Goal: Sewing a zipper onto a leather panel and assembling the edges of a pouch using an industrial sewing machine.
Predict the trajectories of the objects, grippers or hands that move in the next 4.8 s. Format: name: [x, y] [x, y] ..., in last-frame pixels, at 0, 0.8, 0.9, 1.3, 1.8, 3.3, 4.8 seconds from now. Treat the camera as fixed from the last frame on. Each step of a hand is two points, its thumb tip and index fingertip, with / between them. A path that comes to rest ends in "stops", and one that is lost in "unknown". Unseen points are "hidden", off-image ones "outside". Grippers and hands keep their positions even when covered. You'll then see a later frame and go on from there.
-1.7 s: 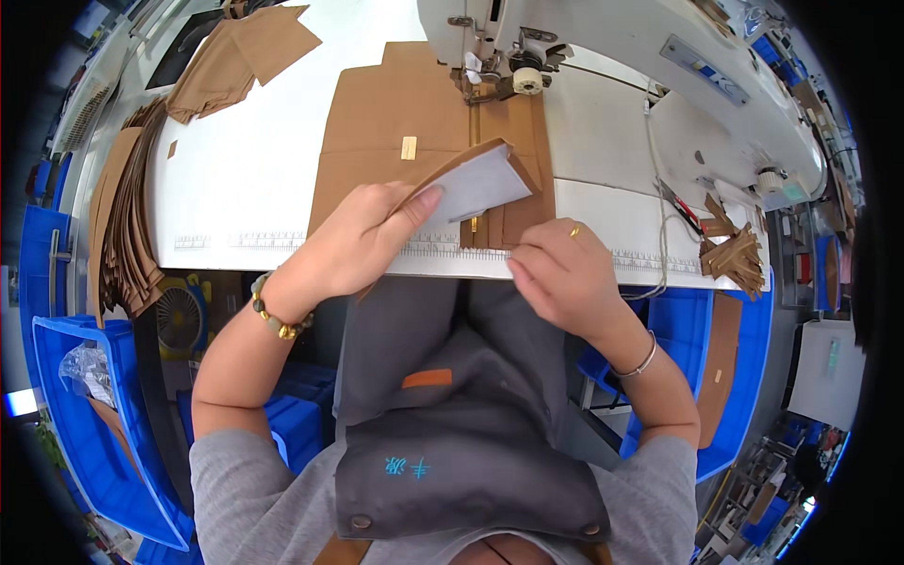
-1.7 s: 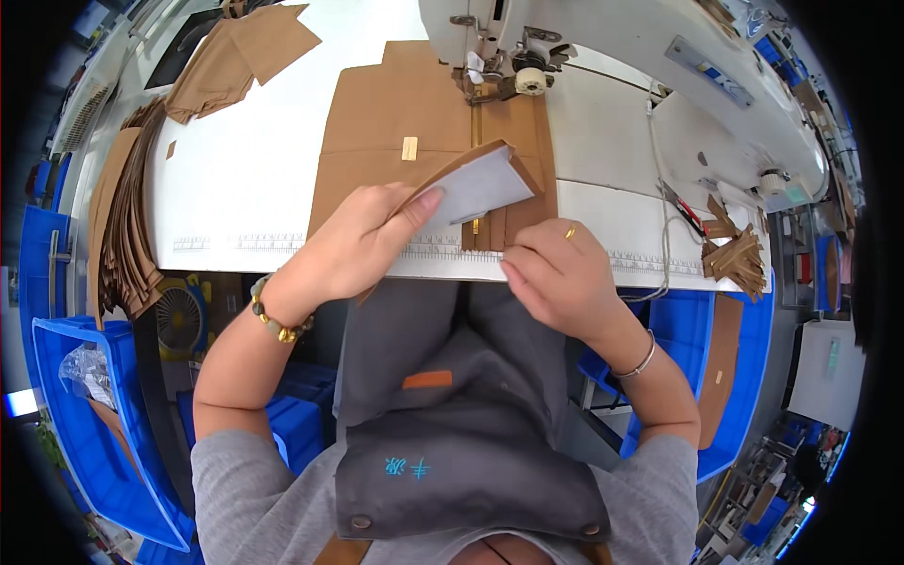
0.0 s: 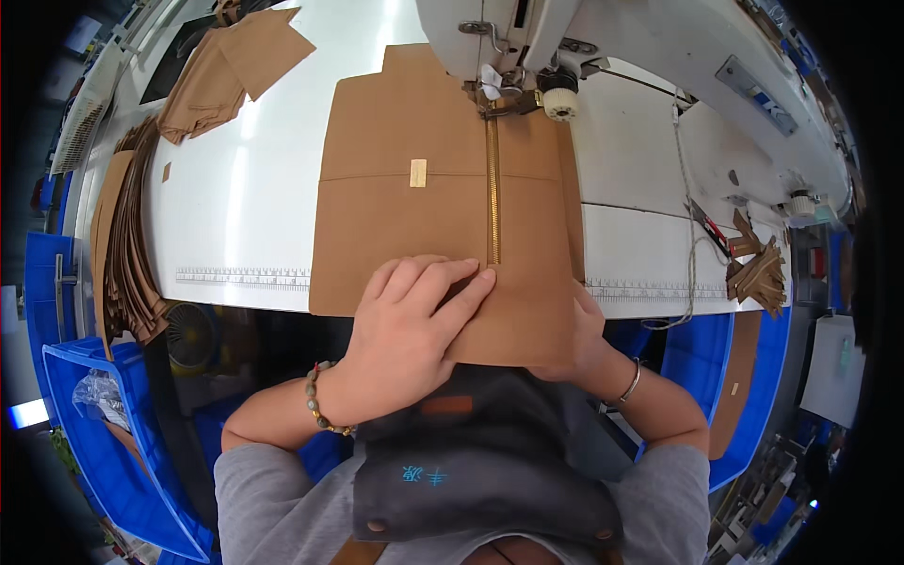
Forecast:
brown leather panel with gold zipper: [452, 195] [452, 197] [452, 196] [452, 197] [450, 193] [449, 121] [430, 101]
left hand: [459, 327]/[490, 272] [472, 336]/[488, 275] [481, 358]/[489, 280] [485, 363]/[485, 283] [478, 288]/[485, 190] [477, 196]/[479, 143] [484, 199]/[485, 139]
right hand: [504, 333]/[498, 299] [510, 338]/[502, 309] [527, 345]/[526, 319] [520, 308]/[519, 282] [510, 319]/[506, 286] [504, 230]/[498, 181] [536, 152]/[523, 137]

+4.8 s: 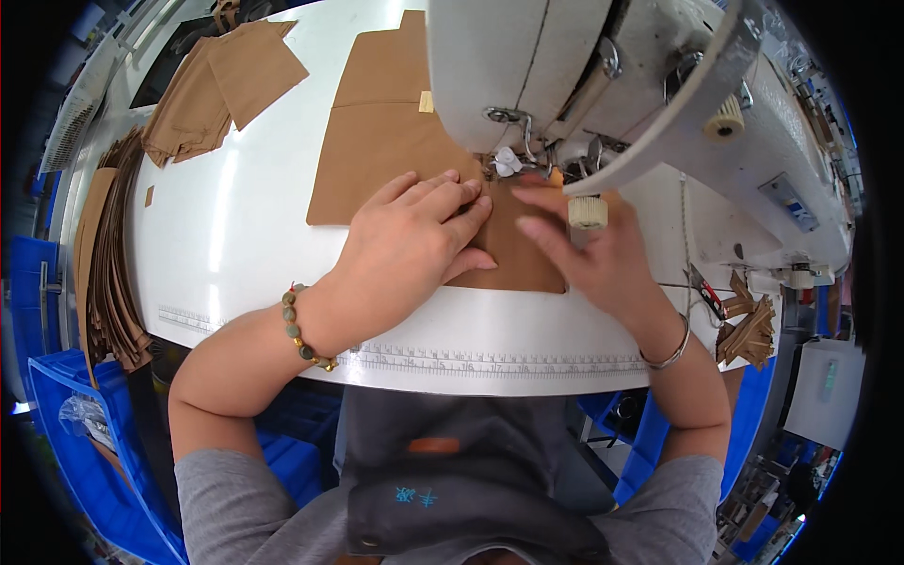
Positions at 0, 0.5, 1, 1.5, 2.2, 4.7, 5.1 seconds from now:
brown leather panel with gold zipper: [431, 153] [429, 147] [432, 146] [432, 142] [431, 142] [581, 178] [592, 204]
left hand: [482, 264]/[487, 198] [483, 250]/[486, 186] [483, 248]/[482, 187] [491, 248]/[490, 190] [492, 246]/[489, 192] [553, 223]/[560, 192] [561, 243]/[586, 202]
right hand: [542, 222]/[528, 201] [507, 244]/[513, 214] [508, 244]/[513, 215] [851, 223]/[852, 226] [840, 275]/[837, 266] [830, 305]/[832, 279] [533, 302]/[534, 284]

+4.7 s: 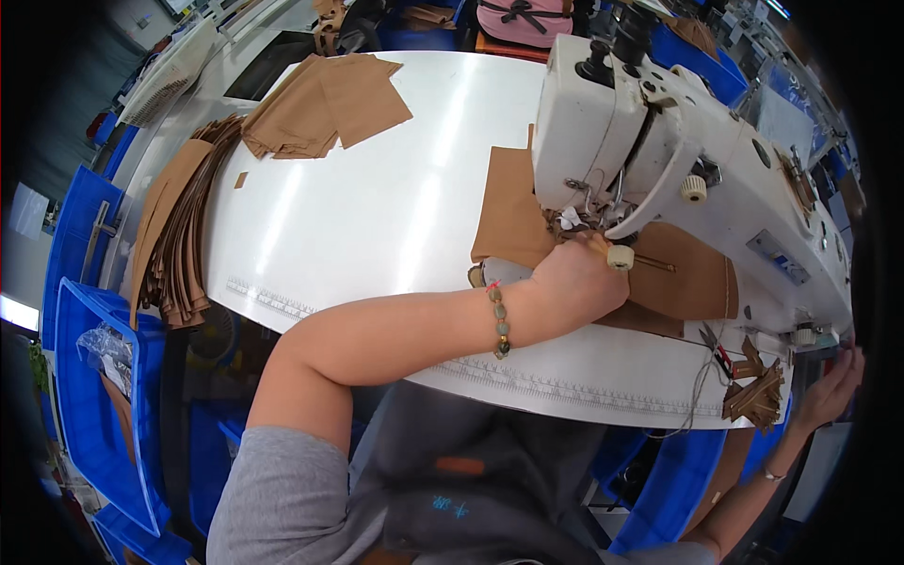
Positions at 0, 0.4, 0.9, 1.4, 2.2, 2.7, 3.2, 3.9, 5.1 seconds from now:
brown leather panel with gold zipper: [621, 243] [627, 264] [627, 264] [619, 261] [588, 248] [584, 244] [580, 243] [574, 225] [583, 237]
left hand: [595, 278]/[603, 253] [599, 291]/[623, 260] [564, 303]/[597, 271] [558, 273]/[580, 261] [460, 311]/[475, 274] [539, 200]/[546, 177] [539, 203]/[532, 171] [532, 188]/[540, 153] [515, 197]/[527, 193]
right hand: [832, 361]/[836, 338] [568, 344]/[571, 330] [645, 341]/[651, 317] [636, 311]/[644, 285] [589, 309]/[589, 275] [592, 307]/[583, 272] [590, 305]/[582, 270] [578, 292]/[567, 246] [573, 293]/[549, 244]

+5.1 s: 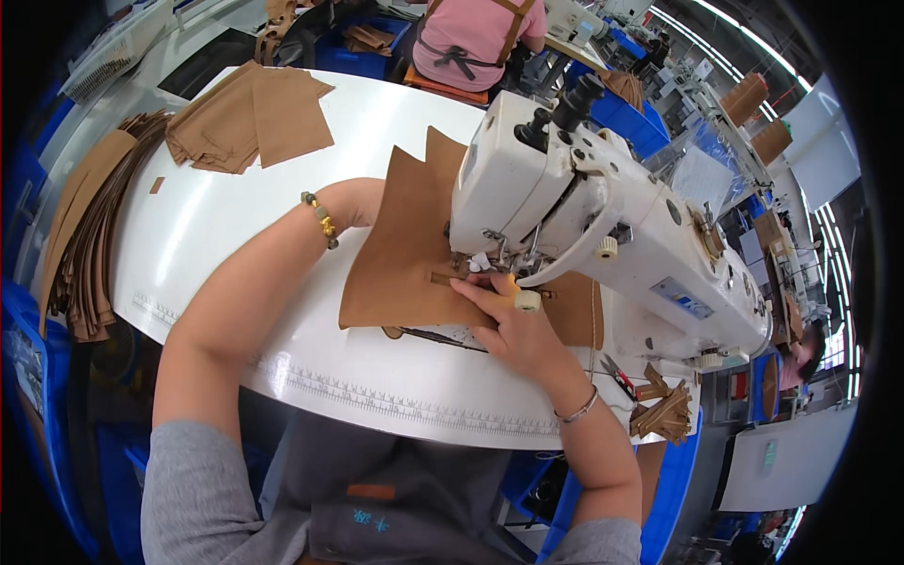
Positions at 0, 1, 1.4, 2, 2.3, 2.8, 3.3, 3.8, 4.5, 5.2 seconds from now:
brown leather panel with gold zipper: [487, 275] [479, 285] [478, 289] [475, 285] [477, 286] [479, 285] [476, 285] [506, 271] [506, 275] [494, 275]
left hand: [424, 233]/[435, 229] [439, 259]/[439, 257] [439, 276]/[426, 283] [437, 256]/[434, 256] [435, 267]/[437, 262] [450, 264]/[447, 266] [446, 235]/[454, 234] [387, 206]/[406, 183] [415, 300]/[443, 276] [429, 305]/[451, 276]
right hand: [476, 328]/[454, 281] [478, 350]/[458, 311] [484, 358]/[460, 317] [479, 350]/[457, 307] [480, 352]/[457, 310] [481, 355]/[460, 309] [479, 350]/[459, 309] [495, 305]/[494, 300] [495, 322]/[490, 285] [790, 313]/[786, 315]

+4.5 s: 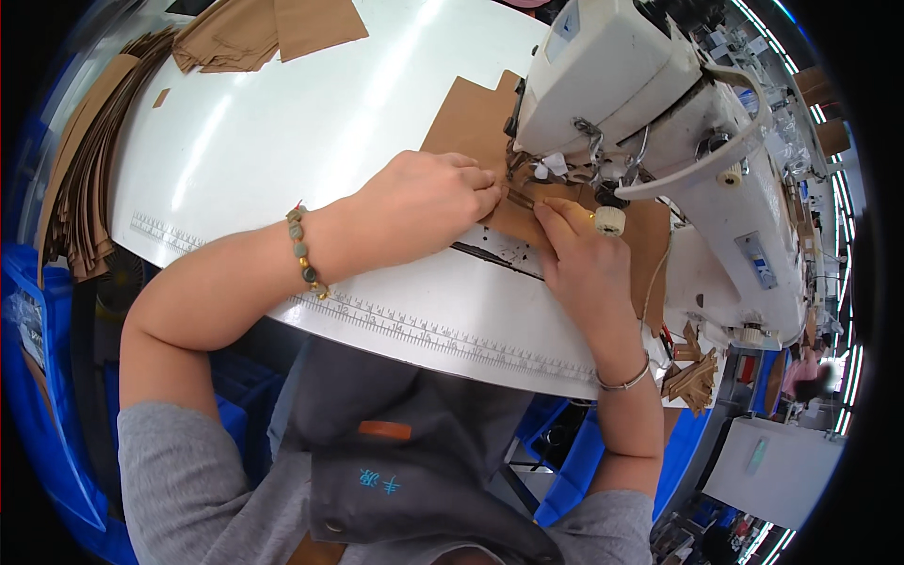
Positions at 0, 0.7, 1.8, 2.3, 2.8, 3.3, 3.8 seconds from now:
brown leather panel with gold zipper: [562, 195] [551, 192] [545, 188] [572, 202] [582, 209] [569, 213] [570, 210]
left hand: [457, 211]/[491, 187] [473, 219]/[499, 188] [474, 220]/[495, 193] [490, 201]/[496, 187] [476, 212]/[491, 188] [471, 239]/[491, 196] [472, 234]/[497, 196]
right hand: [543, 247]/[543, 204] [817, 316]/[813, 316] [788, 341]/[789, 333] [773, 361]/[774, 361] [712, 359]/[718, 361] [531, 273]/[552, 227] [499, 257]/[518, 217]

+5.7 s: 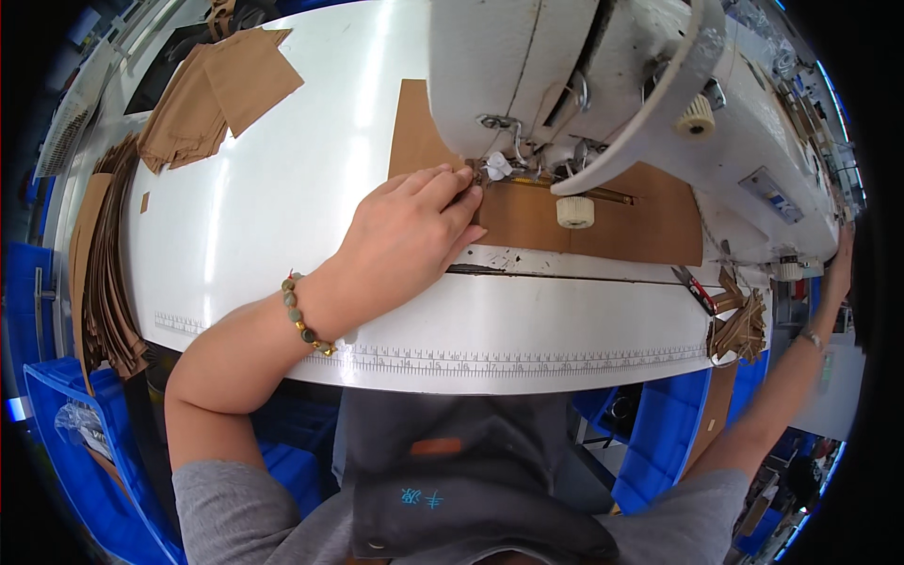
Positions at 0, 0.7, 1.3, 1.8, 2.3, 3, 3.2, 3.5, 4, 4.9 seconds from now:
brown leather panel with gold zipper: [551, 191] [549, 188] [558, 186] [577, 225] [514, 296] stops
left hand: [474, 232]/[479, 193] [472, 227]/[477, 189] [471, 234]/[474, 208] [570, 296]/[569, 237] [450, 277]/[462, 225] [459, 284]/[460, 195] [458, 288]/[462, 201] [457, 289]/[466, 205] [463, 293]/[471, 204] unknown
right hand: [843, 238]/[844, 232] [821, 269]/[820, 258] [817, 273]/[812, 262] [717, 286]/[720, 282] [538, 266]/[550, 237] [489, 286]/[490, 207] [485, 287]/[487, 205] [495, 286]/[513, 209] [484, 307]/[496, 208] [487, 302]/[498, 204]

